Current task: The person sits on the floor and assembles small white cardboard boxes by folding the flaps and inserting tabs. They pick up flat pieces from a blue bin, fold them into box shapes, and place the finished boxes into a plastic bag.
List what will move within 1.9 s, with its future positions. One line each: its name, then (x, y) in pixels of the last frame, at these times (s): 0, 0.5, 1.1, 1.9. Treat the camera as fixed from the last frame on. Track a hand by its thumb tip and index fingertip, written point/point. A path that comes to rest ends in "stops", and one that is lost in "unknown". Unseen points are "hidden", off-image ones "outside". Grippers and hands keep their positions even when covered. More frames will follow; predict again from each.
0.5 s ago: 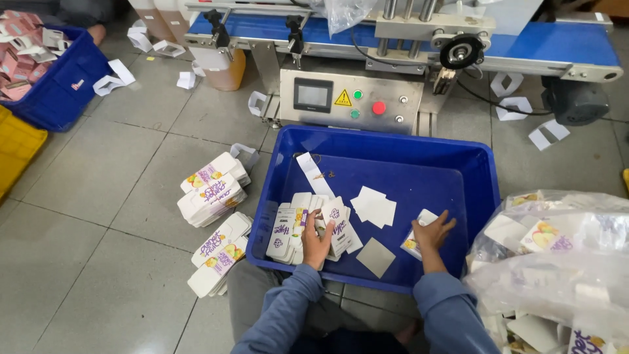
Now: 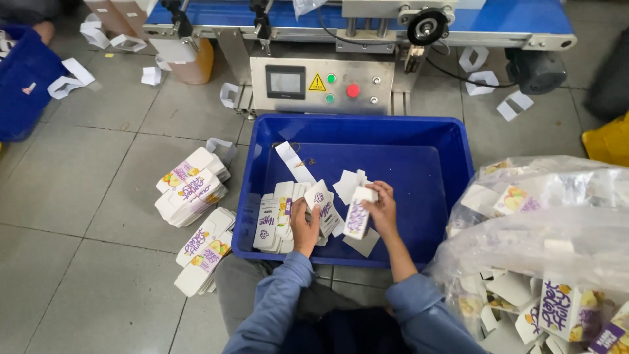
small white printed carton with purple and yellow design: (360, 212) (354, 244) (525, 353) hidden
small white printed carton with purple lettering: (320, 203) (341, 216) (524, 307) hidden
left hand: (316, 204)/(313, 203) (346, 231)/(338, 212) (339, 246)/(340, 219) (303, 217)/(278, 206)
right hand: (362, 203)/(367, 186) (343, 249)/(372, 194) outside/(538, 285) unknown

